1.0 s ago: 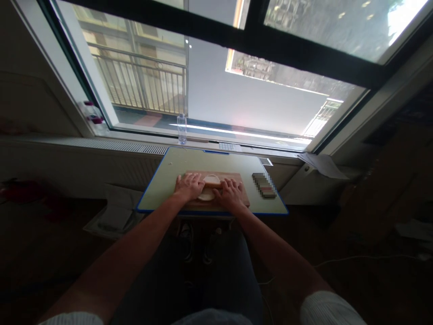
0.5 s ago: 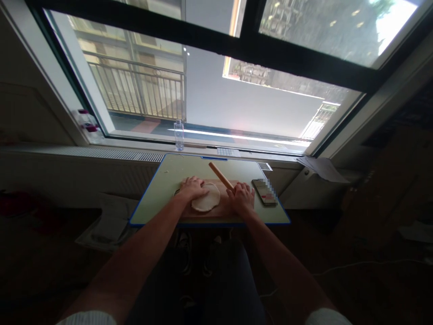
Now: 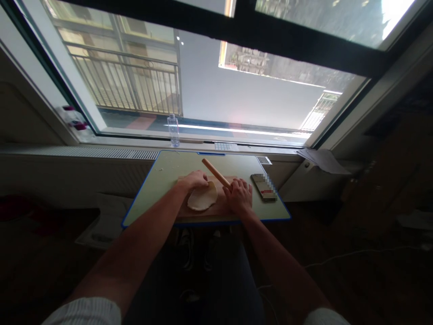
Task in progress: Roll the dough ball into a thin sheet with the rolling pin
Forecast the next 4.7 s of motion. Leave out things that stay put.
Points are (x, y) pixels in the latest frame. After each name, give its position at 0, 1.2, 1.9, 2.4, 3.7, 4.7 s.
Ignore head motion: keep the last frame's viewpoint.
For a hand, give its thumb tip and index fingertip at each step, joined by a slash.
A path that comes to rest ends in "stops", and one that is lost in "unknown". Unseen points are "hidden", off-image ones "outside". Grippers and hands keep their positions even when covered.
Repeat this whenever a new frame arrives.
wooden rolling pin: (219, 177) (196, 187) (209, 191) (192, 198) (206, 182) (221, 182)
right hand: (226, 187)/(228, 186) (208, 195)/(212, 194) (217, 197)/(220, 195) (202, 203)/(204, 198) (210, 177)/(216, 175) (231, 195)/(232, 193)

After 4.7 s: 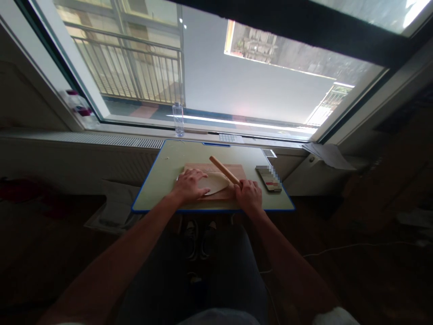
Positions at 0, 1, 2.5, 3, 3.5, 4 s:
wooden rolling pin: (227, 172) (205, 180) (209, 176) (208, 179) (208, 186) (209, 181)
left hand: (209, 188)/(208, 176) (187, 160)/(187, 158) (205, 160)/(201, 161) (203, 164)/(200, 165) (203, 171)/(199, 165) (205, 168)/(199, 168)
right hand: (236, 185)/(238, 184) (219, 185)/(219, 182) (215, 167)/(217, 164) (215, 167)/(223, 168) (215, 178)/(223, 169) (214, 171)/(220, 167)

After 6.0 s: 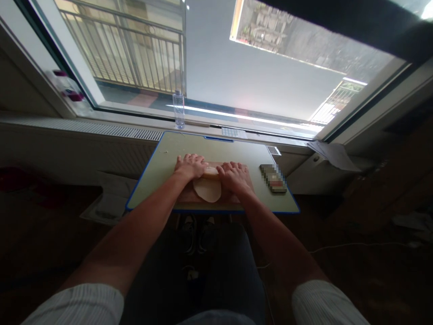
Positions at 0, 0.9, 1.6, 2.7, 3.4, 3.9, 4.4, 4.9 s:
left hand: (207, 162)/(203, 161) (206, 160)/(203, 158) (207, 160)/(203, 156) (203, 164)/(201, 162) (206, 152)/(202, 152) (205, 157)/(202, 156) (204, 165)/(199, 163) (206, 156)/(201, 153)
right hand: (219, 170)/(221, 166) (219, 166)/(224, 161) (218, 165)/(223, 160) (219, 171)/(223, 167) (218, 158)/(224, 155) (217, 163)/(224, 159) (217, 173)/(222, 168) (217, 161)/(224, 158)

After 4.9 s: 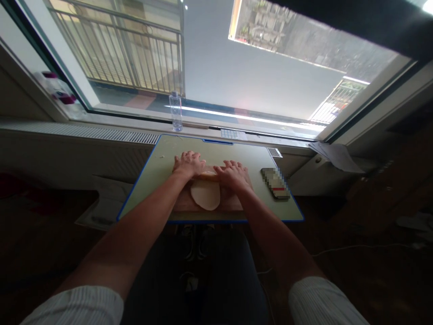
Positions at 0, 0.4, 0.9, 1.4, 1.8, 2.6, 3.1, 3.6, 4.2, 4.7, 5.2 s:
left hand: (204, 161)/(200, 158) (205, 154)/(200, 154) (203, 161)/(199, 161) (200, 170)/(196, 167) (202, 168)/(198, 165) (204, 158)/(198, 157) (201, 168)/(196, 166) (200, 171)/(196, 167) (203, 161)/(198, 157) (203, 153)/(198, 152) (202, 157)/(197, 157)
right hand: (216, 166)/(224, 162) (216, 161)/(225, 159) (215, 167)/(223, 163) (217, 181)/(220, 174) (217, 176)/(222, 171) (215, 162)/(222, 162) (217, 174)/(223, 171) (217, 178)/(220, 174) (215, 165)/(222, 161) (217, 159)/(224, 159) (218, 162)/(224, 161)

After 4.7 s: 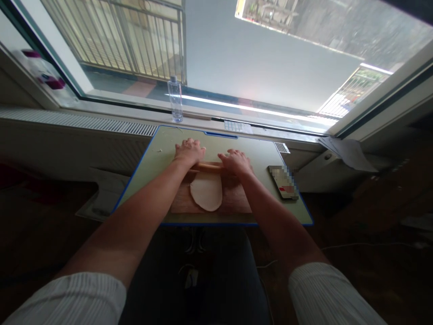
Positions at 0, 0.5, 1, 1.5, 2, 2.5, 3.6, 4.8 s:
left hand: (204, 147)/(199, 146) (203, 152)/(198, 151) (201, 162)/(198, 159) (202, 161)/(199, 158) (203, 153)/(199, 152) (203, 151)/(197, 150) (199, 162)/(196, 161) (201, 149)/(196, 148)
right hand: (220, 154)/(227, 153) (220, 158)/(227, 156) (220, 167)/(227, 165) (219, 168)/(222, 165) (218, 157)/(225, 156) (219, 156)/(226, 156) (221, 169)/(226, 167) (219, 154)/(227, 154)

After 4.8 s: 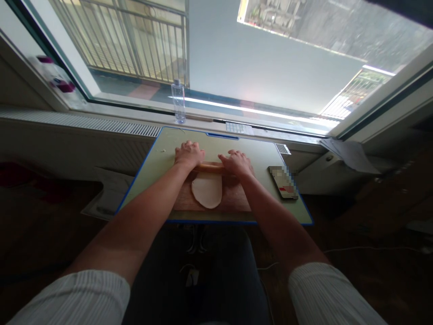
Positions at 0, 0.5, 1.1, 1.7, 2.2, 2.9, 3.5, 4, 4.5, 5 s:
left hand: (203, 150)/(198, 149) (201, 156)/(198, 156) (200, 162)/(197, 162) (201, 154)/(196, 156) (201, 148)/(196, 150) (201, 148)/(197, 149) (201, 155)/(198, 153) (199, 161)/(196, 160) (199, 164)/(197, 163) (200, 161)/(197, 160)
right hand: (221, 155)/(228, 154) (220, 162)/(227, 161) (222, 167)/(228, 167) (220, 159)/(226, 158) (221, 151)/(228, 152) (221, 151)/(229, 152) (221, 160)/(227, 160) (224, 167)/(228, 167) (222, 171)/(228, 171) (222, 166)/(227, 165)

